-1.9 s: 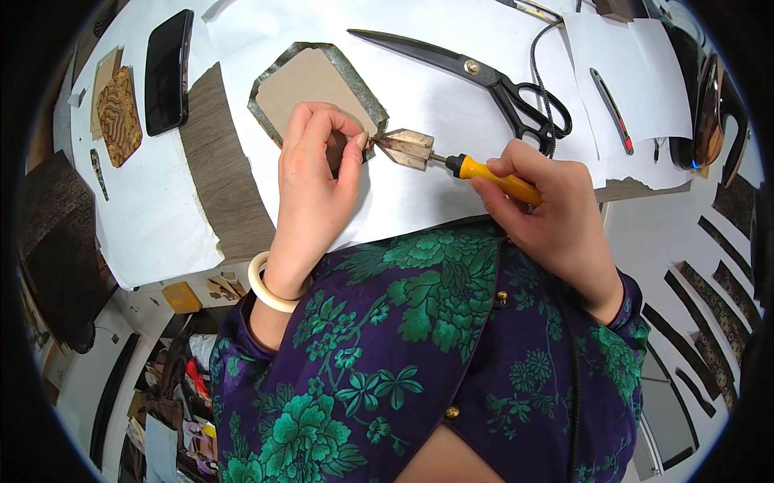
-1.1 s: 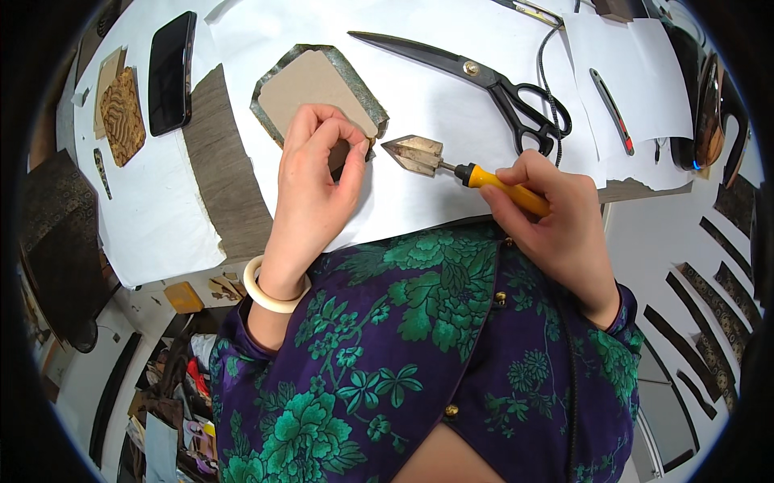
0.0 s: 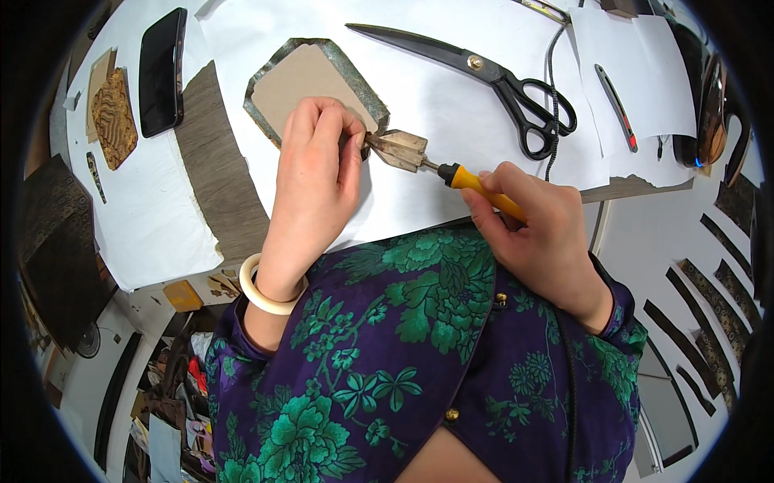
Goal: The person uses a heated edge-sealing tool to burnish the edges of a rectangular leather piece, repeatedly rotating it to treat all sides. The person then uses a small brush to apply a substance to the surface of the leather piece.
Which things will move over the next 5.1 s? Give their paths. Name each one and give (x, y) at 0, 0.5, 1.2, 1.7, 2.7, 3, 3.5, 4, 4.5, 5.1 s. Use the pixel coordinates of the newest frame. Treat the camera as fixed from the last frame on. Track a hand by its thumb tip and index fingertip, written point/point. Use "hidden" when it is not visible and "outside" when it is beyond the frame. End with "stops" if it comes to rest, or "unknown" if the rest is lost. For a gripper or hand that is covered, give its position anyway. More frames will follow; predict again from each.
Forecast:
mini iron with yellow handle: (450, 174) (445, 175) (475, 180) (461, 172) (470, 174) (463, 167) (463, 171) (449, 171) (460, 175) (470, 166)
left hand: (354, 140)/(352, 135) (343, 136)/(349, 124) (366, 136)/(360, 134) (363, 134)/(355, 132) (366, 127)/(353, 130) (364, 129)/(353, 131) (357, 132)/(350, 126) (344, 134)/(347, 118) (340, 127)/(341, 111) (340, 128)/(341, 113)
right hand: (472, 197)/(490, 192) (469, 201)/(484, 197) (491, 202)/(515, 198) (479, 193)/(500, 190) (488, 196)/(516, 193) (480, 190)/(508, 188) (481, 195)/(496, 188) (468, 198)/(483, 195) (481, 190)/(506, 203) (491, 178)/(507, 183)

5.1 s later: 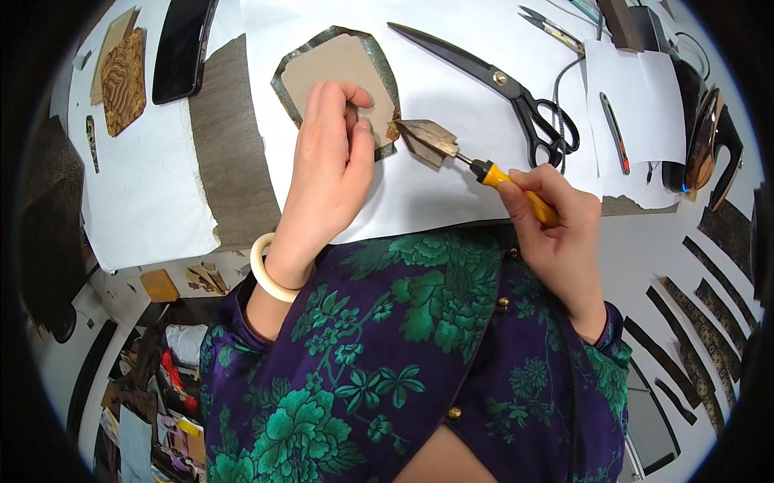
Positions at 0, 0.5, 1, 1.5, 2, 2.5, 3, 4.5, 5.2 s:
cardboard panel covered in brown patterned leather: (339, 82) (342, 89) (338, 98) (349, 170) (345, 186) (339, 195) (346, 184) (337, 185) (335, 111)
mini iron with yellow handle: (483, 170) (487, 169) (507, 147) (521, 137) (572, 148) (501, 166) (489, 171) (499, 184) (556, 125)
left hand: (361, 121)/(364, 106) (350, 115)/(353, 100) (319, 154)/(344, 106) (346, 232)/(362, 179) (320, 174)/(315, 172) (345, 170)/(324, 170) (376, 156)/(332, 160) (372, 157)/(322, 156) (317, 148)/(336, 134)
right hand: (501, 183)/(515, 189) (502, 181)/(520, 186) (522, 166)/(531, 169) (524, 167)/(538, 161) (585, 192)/(578, 167) (525, 192)/(523, 176) (513, 178)/(509, 187) (519, 190)/(534, 206) (579, 148)/(581, 155)

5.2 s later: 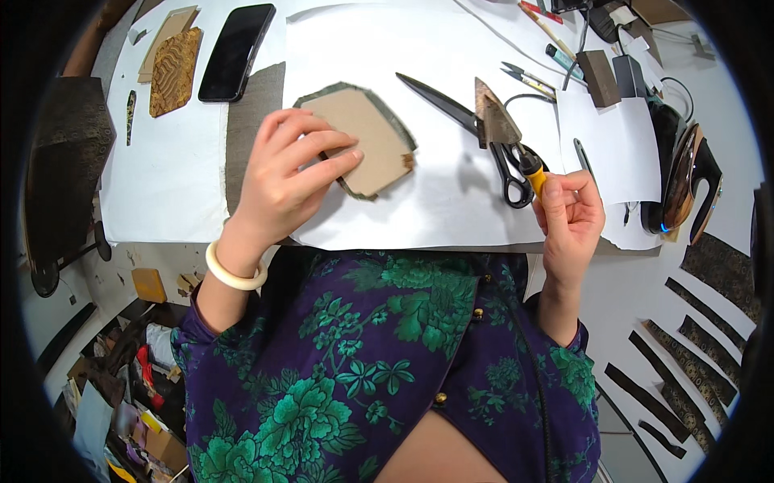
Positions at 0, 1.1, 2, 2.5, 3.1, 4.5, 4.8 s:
mini iron with yellow handle: (527, 163) (453, 181) (447, 182) (434, 187) (452, 178) (424, 215) (421, 209)
left hand: (334, 165)/(351, 155) (370, 187)/(360, 184) (362, 183)/(357, 180) (352, 178)/(357, 173) (358, 195)/(346, 187) (350, 185)/(354, 178) (342, 182)/(352, 173)
right hand: (545, 181)/(548, 188) (468, 188)/(486, 187) (462, 187)/(480, 183) (449, 193)/(469, 193) (463, 192)/(480, 188) (435, 234)/(449, 227) (437, 229)/(451, 218)

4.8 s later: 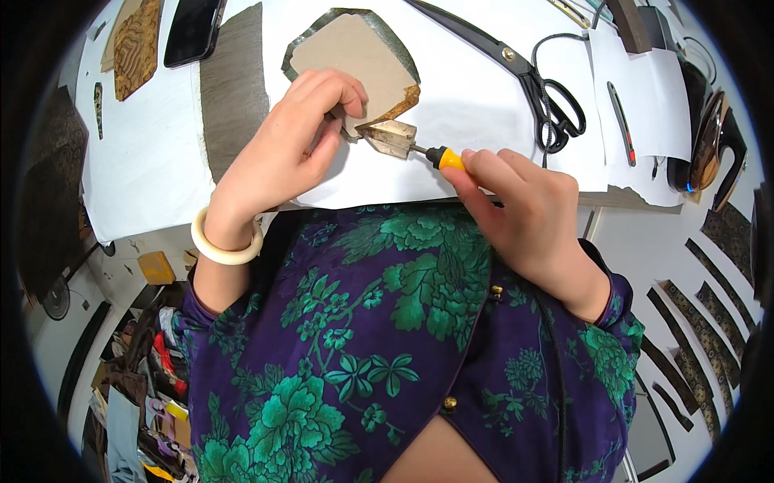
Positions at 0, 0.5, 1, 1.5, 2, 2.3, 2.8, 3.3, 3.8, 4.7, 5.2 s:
cardboard panel covered in brown patterned leather: (351, 71) (350, 69) (363, 67) (359, 116) (360, 125) (375, 151) (400, 179) (380, 194) (338, 196) (391, 170) (387, 177)
mini iron with yellow handle: (437, 156) (470, 155) (508, 153) (524, 128) (535, 129) (556, 127) (538, 159) (545, 175) (552, 179) (540, 169) (547, 170)
left hand: (337, 130)/(347, 118) (355, 132)/(355, 130) (352, 90)/(371, 69) (374, 167)/(357, 97) (374, 137)/(357, 87) (369, 120)/(392, 81) (389, 142)/(431, 93) (409, 157)/(436, 108) (375, 163)/(395, 96) (392, 131)/(405, 76) (395, 139)/(427, 75)
right hand: (457, 179)/(474, 166) (482, 171)/(503, 170) (518, 171)/(534, 167) (535, 150)/(538, 145) (544, 147)/(546, 141) (562, 150)/(560, 137) (549, 177)/(544, 156) (540, 188)/(554, 172) (547, 192)/(574, 172) (569, 161)/(547, 167) (575, 162)/(554, 165)

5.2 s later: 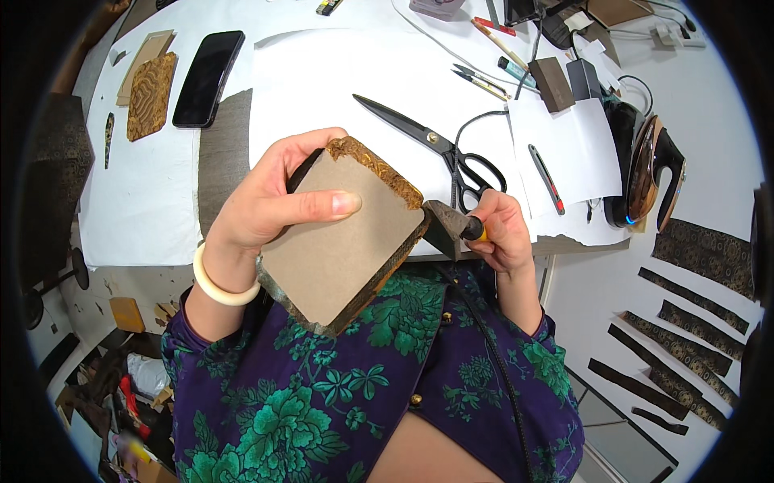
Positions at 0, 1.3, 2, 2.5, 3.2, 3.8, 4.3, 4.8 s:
cardboard panel covered in brown patterned leather: (343, 234) (293, 187) stops
mini iron with yellow handle: (472, 228) (430, 203) (408, 200) (419, 195) (416, 196) (424, 197) (414, 197) (412, 197)
left hand: (348, 209)/(372, 165) (333, 196)/(328, 194) (328, 198)/(326, 191) (328, 198)/(328, 192) (329, 195)/(329, 190) (340, 193)/(331, 190) (336, 192)/(330, 189) (333, 198)/(325, 193)
right hand: (494, 218)/(479, 224) (442, 214)/(453, 203) (422, 212)/(433, 203) (432, 200)/(445, 191) (429, 204)/(442, 197) (439, 206)/(449, 194) (428, 205)/(439, 197) (426, 205)/(439, 197)

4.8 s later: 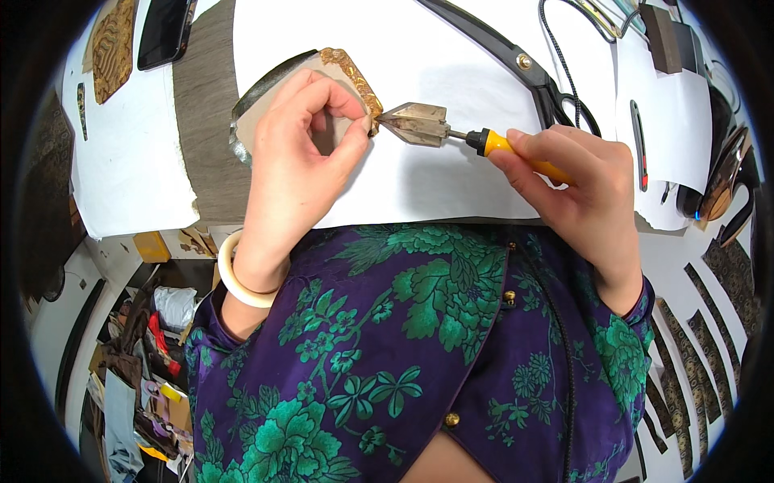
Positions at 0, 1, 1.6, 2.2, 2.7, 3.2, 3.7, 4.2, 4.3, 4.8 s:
cardboard panel covered in brown patterned leather: (304, 114) (312, 128) (405, 192) (387, 198) (408, 116) (379, 120) (372, 100) (350, 105) (357, 115) (339, 61)
mini iron with yellow handle: (479, 141) (516, 114) (566, 152) (576, 152) (573, 138) (569, 147) (615, 150) (605, 142) (646, 165) (705, 168)
left hand: (359, 129)/(348, 122) (325, 133)/(281, 75) (367, 135)/(357, 30) (393, 154)/(358, 64) (371, 78)/outside (367, 97)/(291, 12) (352, 73)/outside (351, 90)/outside (352, 97)/outside (313, 90)/(252, 28)
right hand: (498, 156)/(518, 148) (530, 139)/(539, 125) (594, 168)/(572, 173) (590, 178)/(586, 163) (611, 153)/(584, 162) (580, 170)/(573, 164) (645, 185)/(626, 155) (630, 175)/(629, 173) (674, 190)/(654, 182) (738, 216)/(718, 206)

